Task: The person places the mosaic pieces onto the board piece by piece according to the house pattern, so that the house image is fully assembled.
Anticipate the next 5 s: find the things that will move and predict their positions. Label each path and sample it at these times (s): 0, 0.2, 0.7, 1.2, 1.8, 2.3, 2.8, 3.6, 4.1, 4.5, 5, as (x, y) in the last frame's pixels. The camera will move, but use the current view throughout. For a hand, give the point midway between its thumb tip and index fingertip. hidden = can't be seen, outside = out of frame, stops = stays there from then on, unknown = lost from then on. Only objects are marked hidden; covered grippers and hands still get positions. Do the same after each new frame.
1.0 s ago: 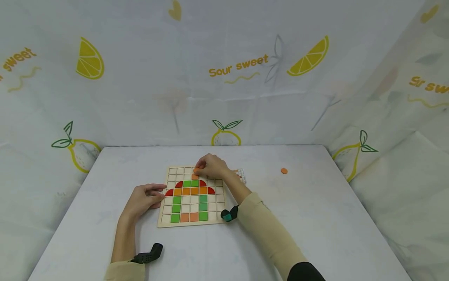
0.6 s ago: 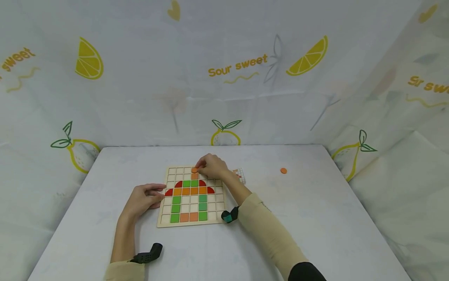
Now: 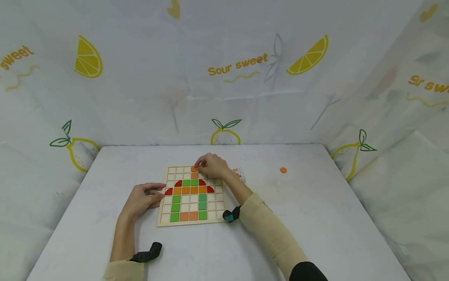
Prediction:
round orange mosaic piece: (283, 170) (283, 170) (283, 170) (283, 170) (283, 170) hidden hidden (284, 171) (282, 172) (262, 166) (234, 162)
right hand: (200, 169) (199, 169) (203, 172) (204, 171) (218, 165) (254, 163) (284, 167) (289, 173) (286, 173) (266, 168) (237, 164)

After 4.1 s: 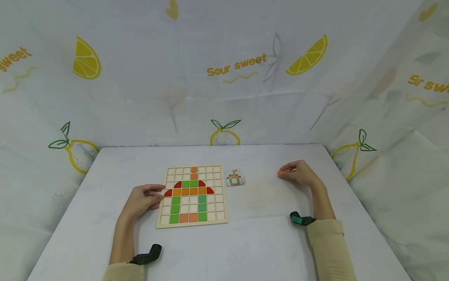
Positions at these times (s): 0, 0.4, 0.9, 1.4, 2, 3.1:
round orange mosaic piece: (281, 173) (261, 167) (233, 162) (210, 166) (203, 170) (201, 169)
right hand: (286, 173) (265, 169) (237, 165) (214, 167) (206, 172) (208, 173)

